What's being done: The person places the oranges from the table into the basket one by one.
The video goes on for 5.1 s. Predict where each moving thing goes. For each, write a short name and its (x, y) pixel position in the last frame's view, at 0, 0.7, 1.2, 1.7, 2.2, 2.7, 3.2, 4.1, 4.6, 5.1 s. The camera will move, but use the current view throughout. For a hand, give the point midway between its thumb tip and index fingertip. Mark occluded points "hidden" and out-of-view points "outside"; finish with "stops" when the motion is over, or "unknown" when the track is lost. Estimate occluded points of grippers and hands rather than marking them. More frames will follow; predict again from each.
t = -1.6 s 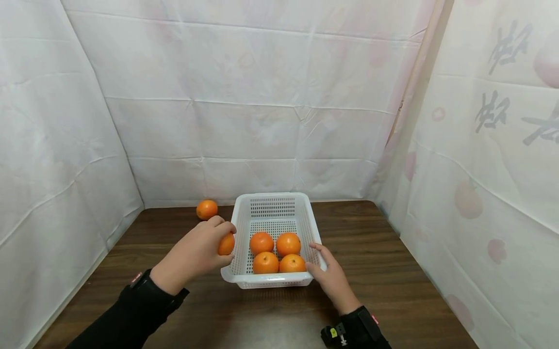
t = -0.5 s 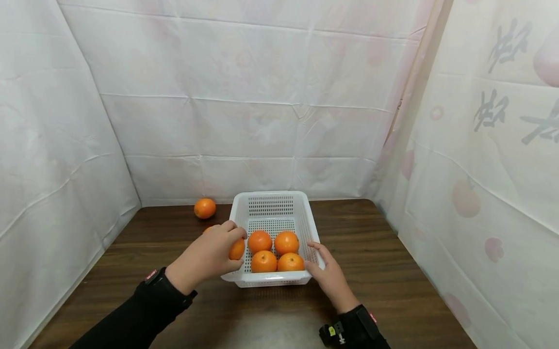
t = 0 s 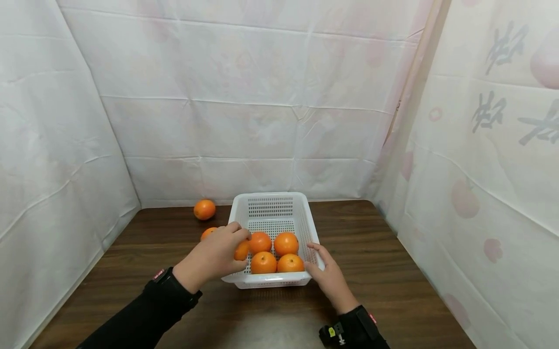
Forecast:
orange: (239, 249) (242, 253) (242, 254) (243, 255) (242, 256) (244, 256) (245, 257) stops
left hand: (246, 253) (248, 258) (248, 258) (249, 260) (249, 260) (251, 260) (253, 258) stops

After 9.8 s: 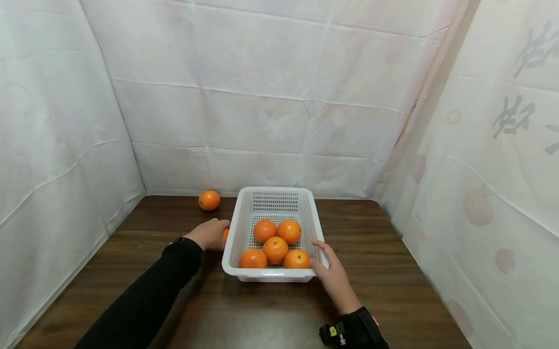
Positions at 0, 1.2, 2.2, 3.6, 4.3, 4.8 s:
orange: (219, 236) (223, 233) hidden (214, 227) (228, 203) hidden
left hand: (229, 241) (233, 238) (235, 238) (221, 229) (236, 206) unknown

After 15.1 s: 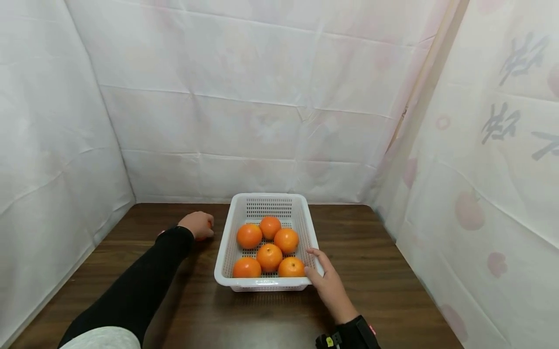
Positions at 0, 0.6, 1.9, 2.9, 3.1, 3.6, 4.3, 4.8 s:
orange: (206, 225) (204, 242) (208, 219) (233, 221) (236, 225) (238, 229) (241, 234) hidden
left hand: (208, 233) (207, 251) (216, 224) (241, 228) (243, 231) (245, 234) (248, 241) unknown

